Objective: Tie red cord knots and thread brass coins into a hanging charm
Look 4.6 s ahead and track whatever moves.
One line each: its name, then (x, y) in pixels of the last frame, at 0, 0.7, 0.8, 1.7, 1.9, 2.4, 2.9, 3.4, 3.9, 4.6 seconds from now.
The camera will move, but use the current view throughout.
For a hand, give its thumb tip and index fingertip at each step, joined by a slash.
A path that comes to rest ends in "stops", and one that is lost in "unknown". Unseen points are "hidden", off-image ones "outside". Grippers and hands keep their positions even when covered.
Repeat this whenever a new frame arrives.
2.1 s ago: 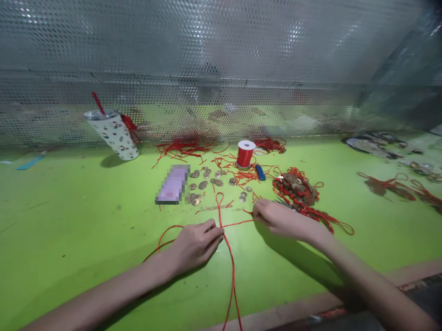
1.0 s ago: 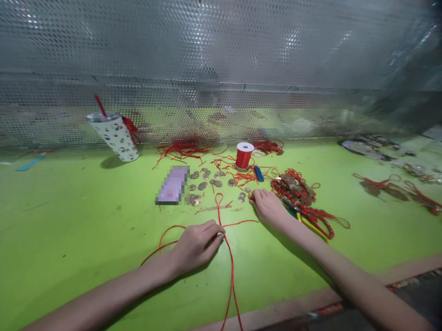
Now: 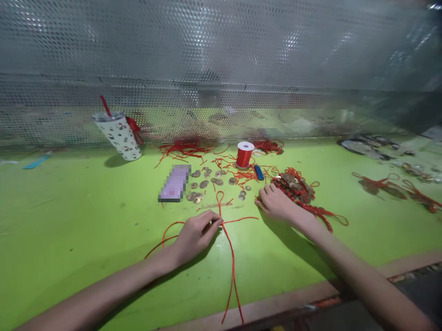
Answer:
folded red cord with a small top loop: (233, 255) (233, 256) (233, 256) (232, 253) (232, 253) (232, 253) (232, 253) (233, 254) (232, 273) (232, 255)
long red knotting cord: (163, 242) (157, 278) (158, 277) (178, 225) (169, 253) (169, 245) (180, 246) (173, 232) (182, 228) (180, 229)
left hand: (220, 222)/(222, 226) (215, 207)/(219, 209) (217, 205)/(220, 208) (227, 213)/(227, 207) (207, 214)/(204, 210) (180, 219)/(180, 220) (184, 226)/(184, 225) (237, 232)/(237, 219) (256, 253)/(256, 228) (224, 249)/(232, 244)
right hand: (255, 201)/(260, 200) (238, 217)/(240, 216) (239, 223)/(241, 224) (245, 210)/(243, 215) (251, 203)/(251, 210) (259, 206)/(261, 212) (264, 210)/(263, 210) (260, 212)/(260, 216) (263, 226)/(245, 205) (239, 205)/(238, 208)

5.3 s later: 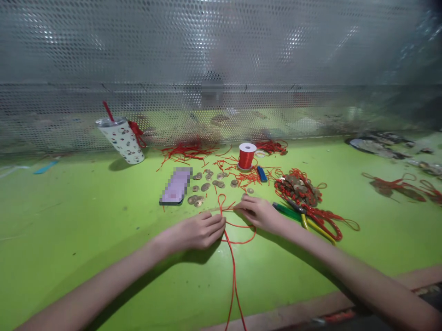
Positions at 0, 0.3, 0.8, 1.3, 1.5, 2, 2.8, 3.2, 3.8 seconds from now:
long red knotting cord: (242, 242) (242, 243) (243, 244) (244, 245) (243, 244) (242, 243) (221, 241) (215, 240) (214, 241)
right hand: (238, 212)/(233, 212) (240, 214)/(232, 213) (241, 216)/(233, 215) (243, 217)/(234, 218) (242, 217)/(233, 218) (237, 219)/(230, 222) (236, 218)/(230, 218) (248, 216)/(246, 218) (258, 219)/(253, 222)

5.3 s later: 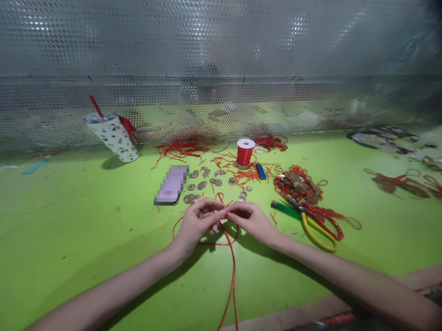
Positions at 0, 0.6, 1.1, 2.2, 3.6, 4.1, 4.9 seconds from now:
long red knotting cord: (209, 244) (211, 245) (209, 245) (212, 245) (234, 213) (238, 228) (225, 215)
left hand: (229, 212)/(225, 209) (229, 209)/(224, 206) (225, 206)/(221, 201) (230, 213)/(229, 212) (234, 246)/(229, 209) (234, 247)/(229, 208) (232, 249)/(236, 222)
right hand: (225, 215)/(221, 216) (221, 218)/(221, 223) (222, 220)/(222, 223) (225, 218)/(223, 224) (243, 174)/(245, 186) (250, 235)/(256, 240) (230, 205)/(230, 208)

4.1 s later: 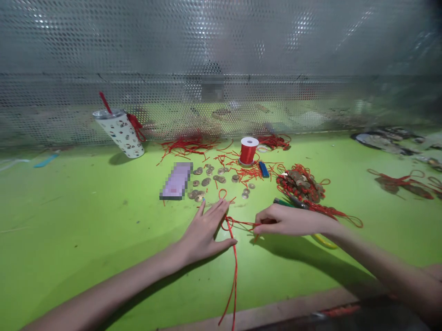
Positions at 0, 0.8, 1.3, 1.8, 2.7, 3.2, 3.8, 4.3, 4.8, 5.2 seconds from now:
long red knotting cord: (240, 223) (228, 211) (229, 210) (229, 210) (228, 210) (226, 203) (228, 215) (235, 227) (232, 254) (235, 258)
left hand: (237, 241)/(232, 204) (235, 243)/(239, 218) (235, 243)/(239, 219) (235, 243)/(238, 219) (234, 243)/(237, 223) (235, 242)/(237, 218) (234, 242)/(236, 223) (234, 242)/(238, 220) (207, 233)/(210, 235) (217, 224)/(216, 225)
right hand: (253, 229)/(258, 235) (233, 201)/(233, 204) (235, 205)/(239, 203) (231, 205)/(237, 204) (230, 208)/(237, 205) (225, 191)/(231, 190) (228, 211)/(237, 204) (244, 247)/(243, 242) (261, 263)/(250, 252) (231, 212)/(236, 216)

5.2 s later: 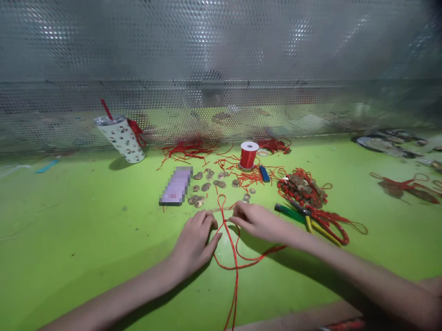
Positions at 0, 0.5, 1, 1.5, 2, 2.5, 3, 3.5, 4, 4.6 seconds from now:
folded red cord with a small top loop: (235, 259) (236, 258) (236, 261) (236, 258) (244, 243) (241, 247) (241, 246) (239, 247) (240, 248) (241, 251)
long red knotting cord: (236, 267) (239, 259) (239, 263) (240, 261) (237, 256) (234, 258) (235, 254) (234, 248) (234, 245) (231, 241)
left hand: (218, 231)/(217, 232) (213, 223)/(215, 224) (224, 224)/(224, 215) (221, 217)/(226, 215) (223, 213)/(229, 206) (225, 213)/(224, 207) (233, 213)/(227, 220) (234, 215)/(228, 216) (232, 212)/(227, 216) (229, 208)/(224, 213)
right hand: (232, 218)/(237, 222) (234, 219)/(235, 220) (233, 217)/(235, 219) (231, 215)/(233, 218) (231, 208)/(230, 216) (230, 211)/(229, 218) (233, 211)/(234, 216) (226, 218)/(227, 222) (225, 219)/(230, 226) (224, 222)/(229, 230)

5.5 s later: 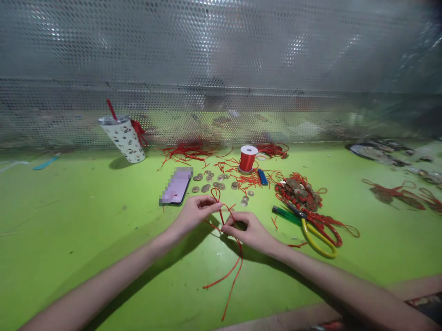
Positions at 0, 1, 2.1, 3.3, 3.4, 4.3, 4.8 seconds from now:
folded red cord with a small top loop: (241, 253) (242, 256) (240, 257) (237, 262) (237, 262) (224, 220) (226, 271)
long red knotting cord: (229, 237) (233, 245) (232, 254) (231, 252) (231, 250) (226, 224) (228, 284)
left hand: (226, 204)/(220, 210) (226, 211)/(224, 215) (232, 212)/(231, 217) (228, 204)/(222, 210) (225, 200)/(221, 208) (221, 254)/(223, 272) (222, 286)/(217, 289)
right hand: (222, 228)/(224, 235) (229, 209)/(230, 214) (223, 221)/(223, 223) (223, 209)/(220, 214) (221, 208)/(222, 213) (228, 175)/(233, 182) (222, 209)/(222, 214)

